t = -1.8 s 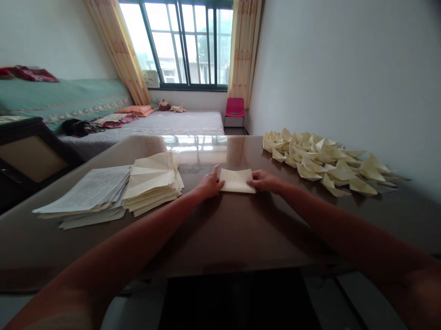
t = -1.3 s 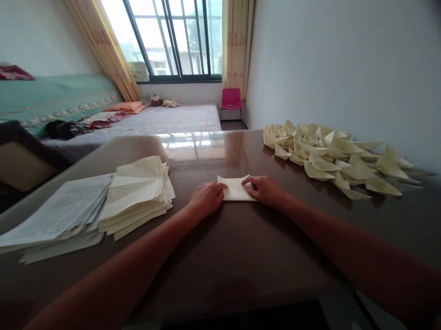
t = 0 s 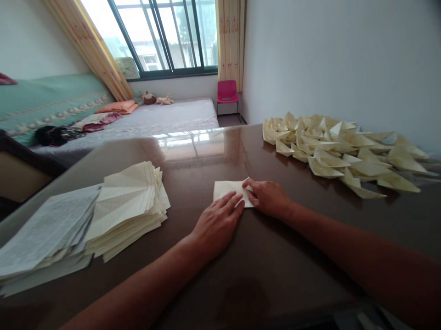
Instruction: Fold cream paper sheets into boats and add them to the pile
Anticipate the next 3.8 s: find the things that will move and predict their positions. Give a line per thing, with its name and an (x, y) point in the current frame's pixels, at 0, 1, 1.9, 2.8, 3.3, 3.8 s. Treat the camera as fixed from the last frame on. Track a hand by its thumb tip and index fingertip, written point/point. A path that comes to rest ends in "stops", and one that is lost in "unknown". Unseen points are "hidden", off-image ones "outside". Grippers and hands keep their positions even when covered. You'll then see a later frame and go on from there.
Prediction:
cream paper sheet: (232, 192) (235, 194) (236, 191) (241, 200) (237, 195) (235, 194)
left hand: (238, 214)/(244, 202) (245, 223)/(253, 206) (225, 208)/(229, 203) (230, 215)/(236, 211) (223, 218)/(227, 215) (220, 221)/(226, 212)
right hand: (249, 193)/(245, 187) (248, 194)/(246, 192) (251, 204)/(249, 204) (257, 216)/(245, 210) (245, 191)/(249, 196) (242, 190)/(249, 192)

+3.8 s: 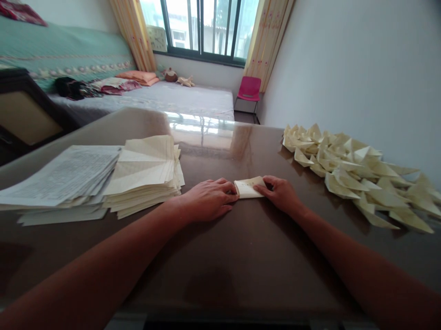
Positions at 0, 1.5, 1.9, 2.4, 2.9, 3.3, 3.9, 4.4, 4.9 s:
left hand: (233, 209)/(239, 202) (248, 212)/(252, 200) (247, 212)/(252, 199) (244, 211)/(246, 200) (241, 198)/(234, 199) (242, 196)/(239, 187) (244, 196)/(244, 186) (251, 208)/(250, 208) (248, 205)/(251, 201)
right hand: (256, 186)/(261, 190) (256, 183)/(261, 181) (261, 206)/(251, 195) (273, 209)/(262, 197) (273, 203)/(268, 201) (268, 197)/(261, 192) (268, 197)/(260, 191) (263, 202)/(259, 178) (266, 205)/(261, 204)

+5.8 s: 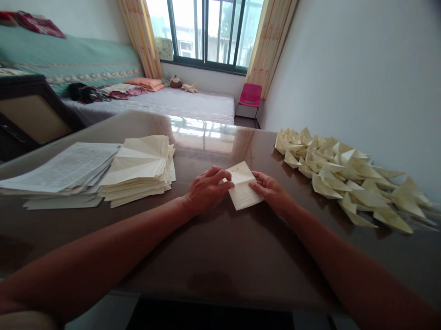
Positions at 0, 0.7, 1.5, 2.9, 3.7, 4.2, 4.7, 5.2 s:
cream paper sheet: (243, 186) (237, 188) (236, 186) (237, 185) (240, 185) (236, 182) (237, 183) (237, 195)
left hand: (228, 189)/(231, 187) (226, 202)/(233, 202) (223, 199)/(228, 201) (231, 207)/(240, 201) (224, 196)/(233, 189) (218, 190)/(231, 187) (222, 191)/(235, 187) (231, 214)/(237, 214)
right hand: (249, 182)/(245, 173) (244, 207)/(239, 206) (244, 194)/(250, 200) (249, 203)/(243, 201) (253, 202)/(247, 200) (249, 194)/(243, 192) (251, 189)/(244, 189) (244, 202)/(238, 201)

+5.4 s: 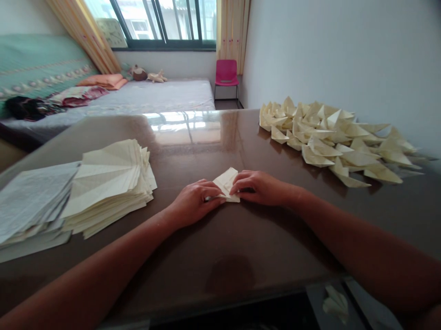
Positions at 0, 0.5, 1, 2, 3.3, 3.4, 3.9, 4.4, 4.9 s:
cream paper sheet: (228, 186) (228, 184) (227, 184) (227, 181) (223, 182) (223, 182) (227, 179) (224, 174) (232, 180)
left hand: (223, 201)/(224, 203) (223, 192)/(215, 196) (221, 188)/(216, 192) (225, 201)/(228, 193) (213, 207)/(227, 195) (214, 206)/(227, 195) (218, 197)/(223, 191) (221, 198)/(223, 192) (218, 194)/(225, 188)
right hand: (239, 196)/(232, 198) (233, 198)/(231, 189) (233, 198)/(230, 190) (234, 198)/(230, 195) (240, 190)/(224, 187) (241, 187)/(225, 183) (238, 183)/(234, 183) (226, 188)/(215, 177) (236, 166)/(228, 156)

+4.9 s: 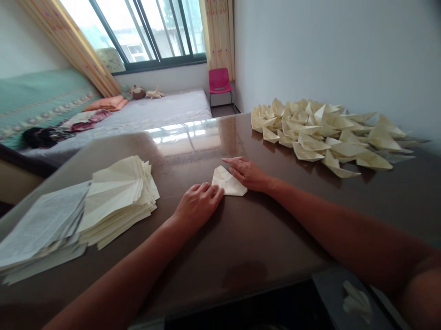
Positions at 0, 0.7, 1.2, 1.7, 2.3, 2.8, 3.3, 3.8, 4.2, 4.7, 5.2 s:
cream paper sheet: (228, 183) (228, 196) (221, 191) (215, 190) (215, 190) (215, 186) (214, 187) (215, 188) (217, 192) stops
left hand: (215, 198)/(222, 191) (234, 216)/(226, 200) (220, 210)/(218, 200) (212, 201)/(213, 196) (216, 203)/(215, 193) (211, 198)/(214, 195) (209, 195)/(213, 197) (211, 199)/(214, 197) (211, 200)/(210, 206) (207, 191)/(205, 195) (208, 190)/(204, 191)
right hand: (230, 169)/(223, 161) (230, 186)/(220, 185) (230, 203)/(220, 191) (224, 201)/(218, 190) (223, 201)/(218, 190) (225, 193)/(222, 191) (225, 190)/(221, 191) (225, 198)/(217, 187) (227, 193)/(221, 194) (228, 185)/(229, 187) (229, 185)/(229, 184)

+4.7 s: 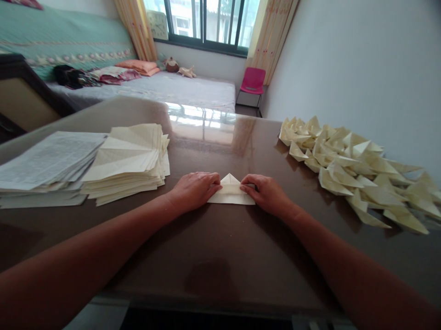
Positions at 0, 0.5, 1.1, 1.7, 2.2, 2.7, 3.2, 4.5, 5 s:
left hand: (220, 185)/(216, 189) (221, 184)/(215, 184) (226, 201)/(233, 193) (227, 202)/(238, 193) (217, 201)/(219, 198) (223, 201)/(226, 197) (223, 190)/(223, 190) (234, 191)/(234, 172) (231, 191)/(227, 181)
right hand: (243, 187)/(242, 189) (243, 187)/(243, 186) (247, 186)/(242, 186) (249, 200)/(236, 193) (256, 202)/(248, 194) (249, 202)/(239, 192) (256, 195)/(255, 196) (247, 193)/(247, 191) (247, 193)/(246, 191)

